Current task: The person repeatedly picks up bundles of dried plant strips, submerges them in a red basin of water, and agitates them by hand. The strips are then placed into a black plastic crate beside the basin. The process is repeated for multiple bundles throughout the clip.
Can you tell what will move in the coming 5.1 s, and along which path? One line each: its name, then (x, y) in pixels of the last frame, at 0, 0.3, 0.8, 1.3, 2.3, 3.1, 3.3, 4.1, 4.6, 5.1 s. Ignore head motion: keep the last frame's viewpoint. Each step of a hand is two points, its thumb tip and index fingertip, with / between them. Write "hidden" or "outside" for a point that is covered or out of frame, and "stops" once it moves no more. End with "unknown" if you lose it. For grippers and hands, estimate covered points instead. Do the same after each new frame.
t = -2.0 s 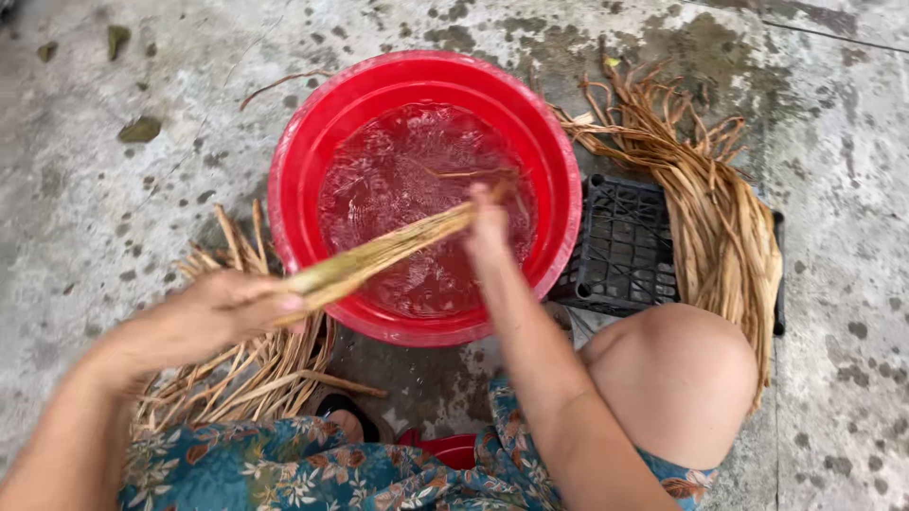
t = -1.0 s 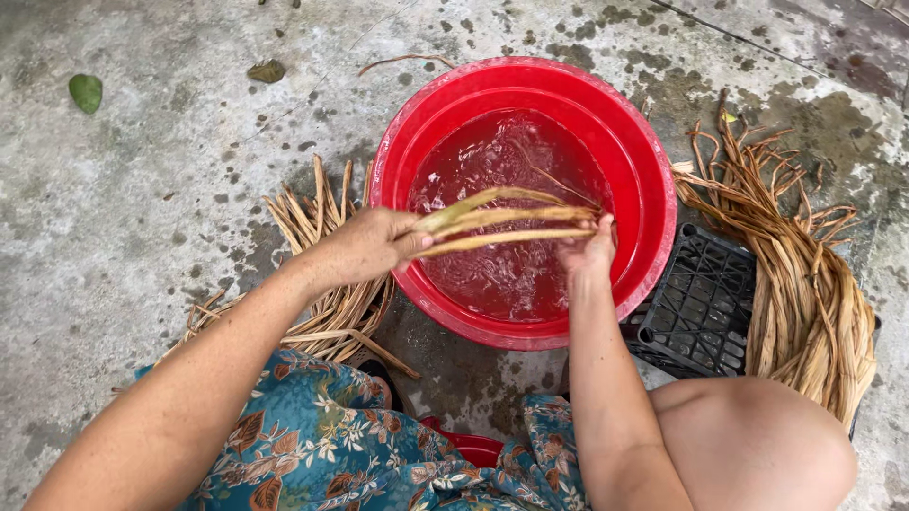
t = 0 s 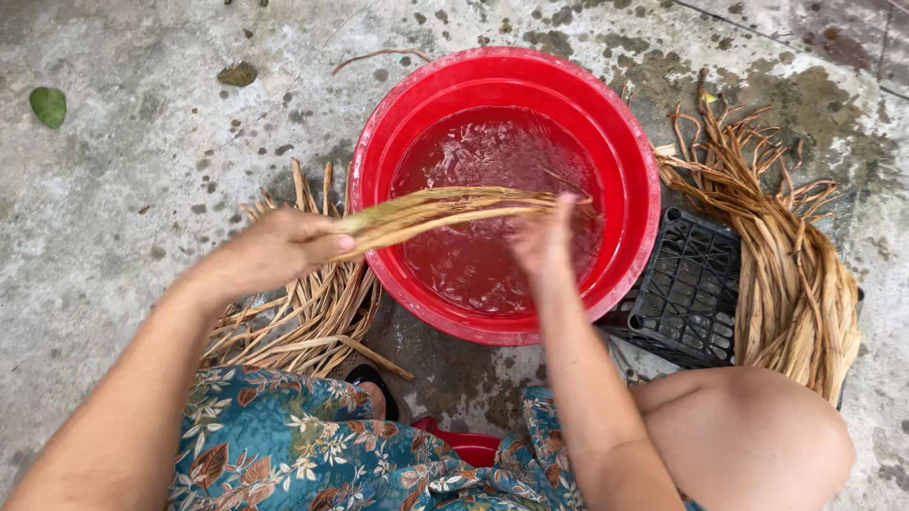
bundle of dried plant strips: (447, 207) (469, 214) (412, 204) (443, 206) (484, 182) (465, 208) (471, 225) (458, 213) stops
left hand: (353, 246)/(361, 243) (424, 279)/(416, 288) (324, 223)/(319, 242) (386, 170)/(371, 166) (489, 178)/(489, 196) (459, 225)/(450, 235) (463, 238)/(452, 253) (456, 222)/(456, 228) (450, 219)/(449, 234) (447, 222)/(440, 244)
right hand: (575, 189)/(533, 207) (443, 203)/(439, 201) (580, 195)/(595, 210) (443, 216)/(436, 201) (475, 175)/(468, 164) (468, 189)/(465, 200) (514, 182)/(504, 190) (481, 190)/(468, 198) (473, 198)/(468, 207) (460, 199)/(451, 200)

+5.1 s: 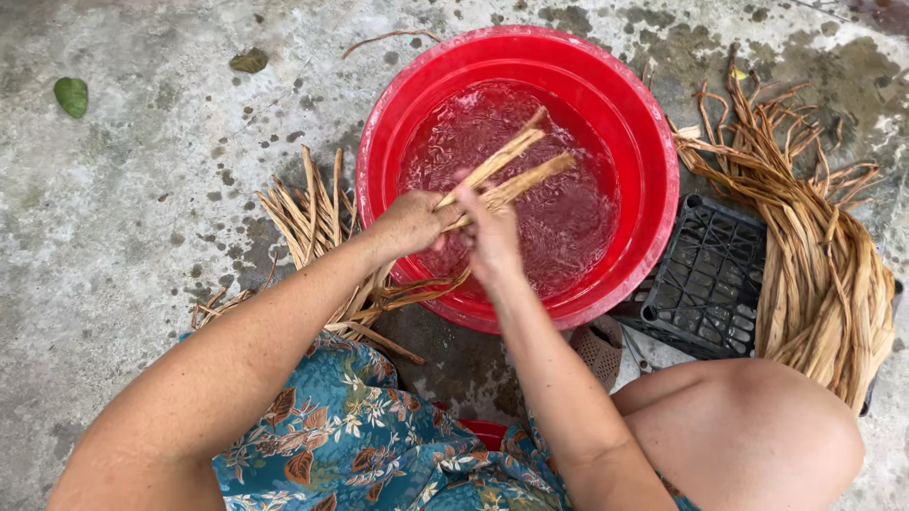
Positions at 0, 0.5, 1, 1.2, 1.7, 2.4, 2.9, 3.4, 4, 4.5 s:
bundle of dried plant strips: (466, 202) (459, 200) (464, 203) (470, 215) (455, 194) (478, 216) (472, 173) (473, 196) (483, 186) (479, 144)
left hand: (460, 209)/(454, 231) (455, 209)/(455, 217) (463, 211)/(461, 227) (467, 226)/(459, 243) (449, 199)/(441, 216) (479, 217)/(466, 245) (474, 153)/(492, 190) (471, 228)/(471, 236) (385, 224)/(394, 244) (476, 211)/(476, 195)
right hand: (473, 185)/(465, 186) (471, 191)/(465, 198) (472, 187)/(459, 187) (521, 182)/(510, 183) (606, 171)/(543, 161) (502, 178)/(495, 168) (498, 184)/(500, 172) (457, 193)/(442, 179) (628, 158)/(603, 161) (457, 198)/(447, 184)

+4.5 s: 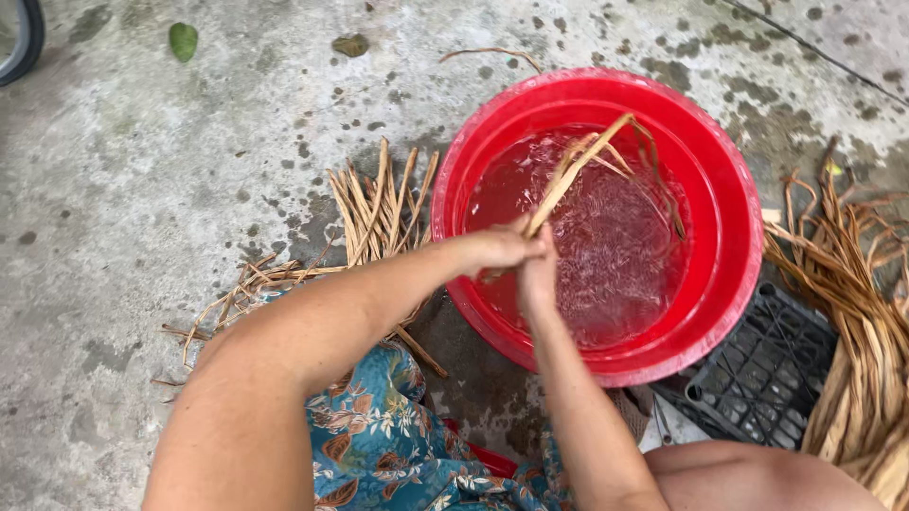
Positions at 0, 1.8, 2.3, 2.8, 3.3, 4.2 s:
left hand: (546, 242)/(547, 226) (524, 199)/(539, 149) (476, 171)/(489, 132) (376, 217)/(371, 203) (420, 312)/(400, 278) (321, 239)/(324, 225)
right hand: (528, 225)/(521, 208) outside outside (795, 278)/(800, 254) (714, 293)/(714, 268) (682, 262)/(683, 235)

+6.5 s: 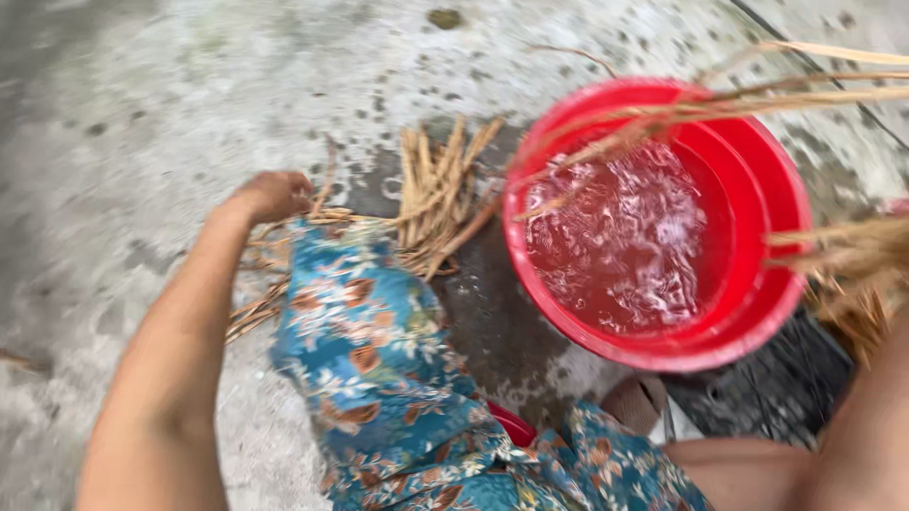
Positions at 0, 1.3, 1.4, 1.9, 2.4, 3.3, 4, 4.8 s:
bundle of dried plant strips: (788, 156) (646, 196) (644, 191) (655, 225) (675, 230) (643, 227) (585, 110) (604, 202)
left hand: (323, 207)/(322, 189) (500, 247)/(515, 232) (500, 251)/(512, 233) (608, 222)/(590, 199) (587, 244)/(566, 255) (575, 242)/(548, 252) (455, 97)/(448, 107) (540, 197)/(524, 202)
right hand: (857, 186)/(866, 200) (611, 283)/(617, 284) (577, 284)/(580, 286) (627, 205)/(607, 191) (647, 220)/(639, 211) (597, 202)/(589, 212) (735, 281)/(695, 278) (685, 258)/(668, 261)

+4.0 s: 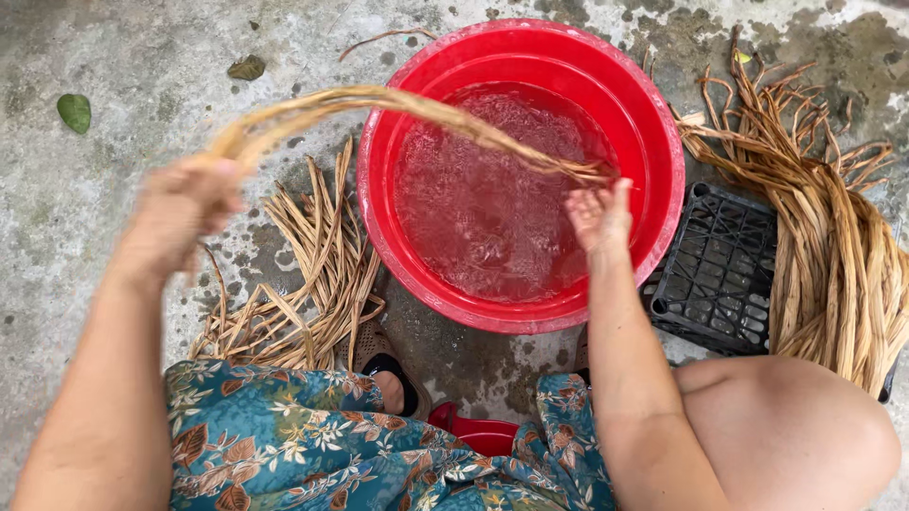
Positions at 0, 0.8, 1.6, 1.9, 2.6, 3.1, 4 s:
bundle of dried plant strips: (391, 102) (464, 174) (444, 159) (470, 192) (431, 179) (453, 184) (455, 210)
left hand: (239, 169)/(247, 178) (386, 213)/(378, 223) (414, 201)/(413, 206) (428, 230)/(424, 231) (313, 182)/(321, 186) (429, 217)/(425, 224) (431, 281)/(448, 266)
right hand: (628, 177)/(598, 189) (576, 178)/(563, 189) (453, 184)/(433, 205) (454, 194)/(451, 194) (575, 182)/(581, 176) (438, 197)/(415, 207) (450, 194)/(442, 202)

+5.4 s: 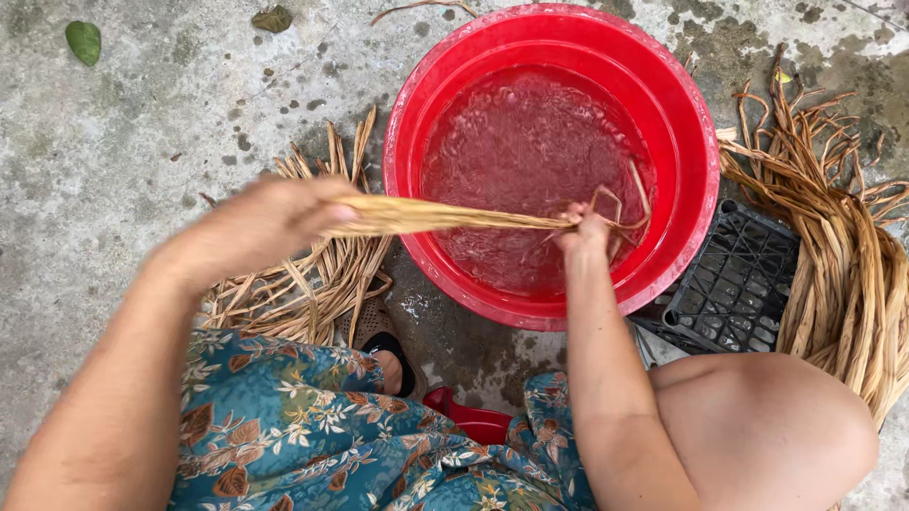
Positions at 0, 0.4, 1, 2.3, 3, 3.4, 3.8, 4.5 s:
bundle of dried plant strips: (454, 217) (399, 126) (493, 228) (514, 226) (490, 206) (492, 220) (498, 246) (500, 230)
left hand: (350, 216)/(357, 227) (209, 137)/(220, 144) (407, 276)/(414, 272) (446, 210)/(442, 194) (499, 204)/(479, 216) (476, 237)/(480, 238) (475, 260)/(471, 269) (482, 241)/(478, 255)
right hand: (585, 199)/(582, 197) (630, 184)/(612, 196) (506, 192)/(503, 189) (486, 225)/(480, 231) (490, 175)/(482, 172) (588, 173)/(557, 167) (566, 180)/(551, 182) (576, 178)/(553, 173)

